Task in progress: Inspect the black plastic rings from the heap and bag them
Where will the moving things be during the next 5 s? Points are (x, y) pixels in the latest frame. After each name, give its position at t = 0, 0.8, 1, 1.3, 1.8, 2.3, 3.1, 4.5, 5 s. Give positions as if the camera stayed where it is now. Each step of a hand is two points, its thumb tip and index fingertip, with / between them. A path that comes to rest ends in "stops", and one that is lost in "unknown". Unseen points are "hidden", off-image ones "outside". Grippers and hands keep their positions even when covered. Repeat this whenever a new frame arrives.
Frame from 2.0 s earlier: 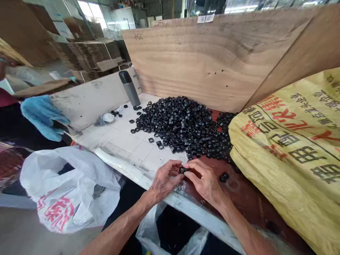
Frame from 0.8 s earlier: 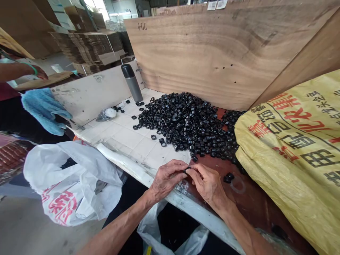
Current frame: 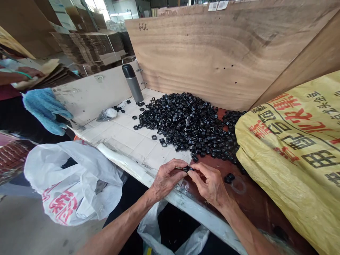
left hand: (187, 174)/(188, 167) (187, 173)/(187, 167) (187, 174)/(188, 168) (186, 173)/(187, 168) (187, 173)/(189, 168) (186, 175)/(189, 170) (186, 171)/(187, 166) (195, 196)/(193, 192) (187, 170)/(184, 158)
right hand: (191, 172)/(191, 176) (191, 171)/(188, 167) (191, 170)/(187, 168) (192, 171)/(188, 164) (190, 170)/(190, 170) (191, 169)/(189, 171) (190, 172)/(194, 179) (251, 220)/(268, 210) (215, 178)/(230, 165)

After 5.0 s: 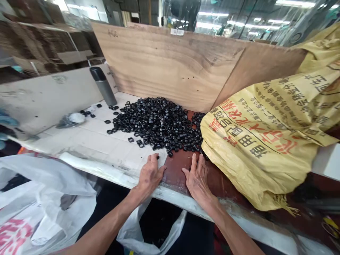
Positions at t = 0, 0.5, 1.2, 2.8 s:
left hand: (162, 165)/(159, 155) (154, 150)/(152, 145) (154, 165)/(156, 157) (160, 168)/(159, 160)
right hand: (185, 167)/(194, 153) (166, 157)/(168, 144) (173, 159)/(168, 156) (165, 163)/(165, 163)

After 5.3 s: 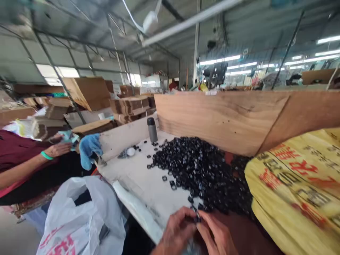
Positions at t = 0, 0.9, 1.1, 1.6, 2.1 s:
black plastic ring: (197, 218) (195, 215) (195, 216) outside hidden
black plastic ring: hidden (194, 206) (194, 206) (194, 206) (194, 214)
left hand: (196, 224)/(197, 217) (196, 219)/(196, 212) (195, 221)/(196, 213) outside (193, 218)/(194, 211)
right hand: (201, 222)/(193, 211) (202, 222)/(198, 218) (200, 220)/(198, 217) (207, 219)/(201, 211) (207, 222)/(198, 219)

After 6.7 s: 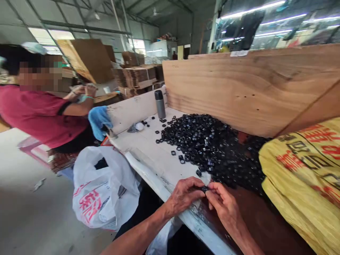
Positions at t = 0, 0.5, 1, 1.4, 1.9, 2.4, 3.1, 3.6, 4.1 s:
black plastic ring: (205, 189) (207, 190) (208, 229) hidden hidden hidden hidden hidden hidden
black plastic ring: hidden (202, 174) (202, 174) (201, 174) (205, 184) (206, 188) stops
black plastic ring: hidden hidden hidden (219, 187) (216, 187) (212, 190) (214, 189) (211, 188) (211, 189)
left hand: (207, 194)/(207, 189) (207, 196)/(209, 190) (206, 233)/(211, 227) (204, 182)/(200, 173) (207, 191)/(206, 181) (209, 195)/(208, 183) (210, 194)/(208, 183) (211, 195)/(207, 185) (211, 195)/(208, 186)
right hand: (209, 191)/(207, 191) (210, 191)/(210, 193) (221, 188)/(221, 191) (219, 189)/(216, 186) (216, 190)/(216, 186) (213, 193)/(210, 187) (215, 191)/(218, 191) (211, 192)/(214, 195) (211, 192)/(210, 188)

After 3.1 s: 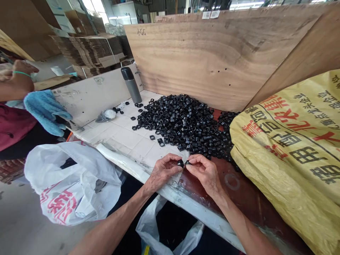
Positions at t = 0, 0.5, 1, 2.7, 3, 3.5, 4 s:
black plastic ring: (188, 163) (185, 163) (185, 164) (184, 167) (185, 165) (184, 164) (183, 169)
left hand: (183, 169)/(182, 159) (185, 169)/(182, 161) (184, 169)/(183, 162) (182, 170)/(182, 164) (183, 169)/(183, 161) (183, 168)/(182, 161) (180, 173)/(184, 169)
right hand: (188, 165)/(191, 165) (186, 166)/(188, 168) (185, 166)/(185, 163) (186, 164)/(187, 172) (187, 166)/(187, 168) (187, 166)/(184, 166) (184, 167)/(186, 173)

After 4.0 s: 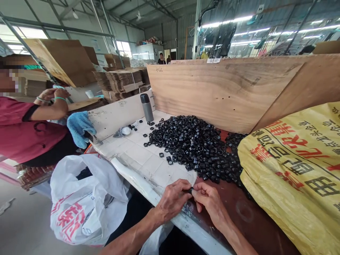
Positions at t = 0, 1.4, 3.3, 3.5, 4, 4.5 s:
black plastic ring: hidden (185, 178) (189, 190) (186, 183) (189, 186) (189, 186)
left hand: (188, 195)/(192, 190) (186, 184)/(187, 177) (191, 195)/(188, 186) (190, 189)/(188, 182) (190, 192)/(190, 185) (191, 192)/(191, 186)
right hand: (193, 188)/(194, 195) (205, 200)/(202, 198) (196, 187)/(194, 183) (196, 186)/(194, 181) (193, 187)/(192, 189) (193, 188)/(194, 196)

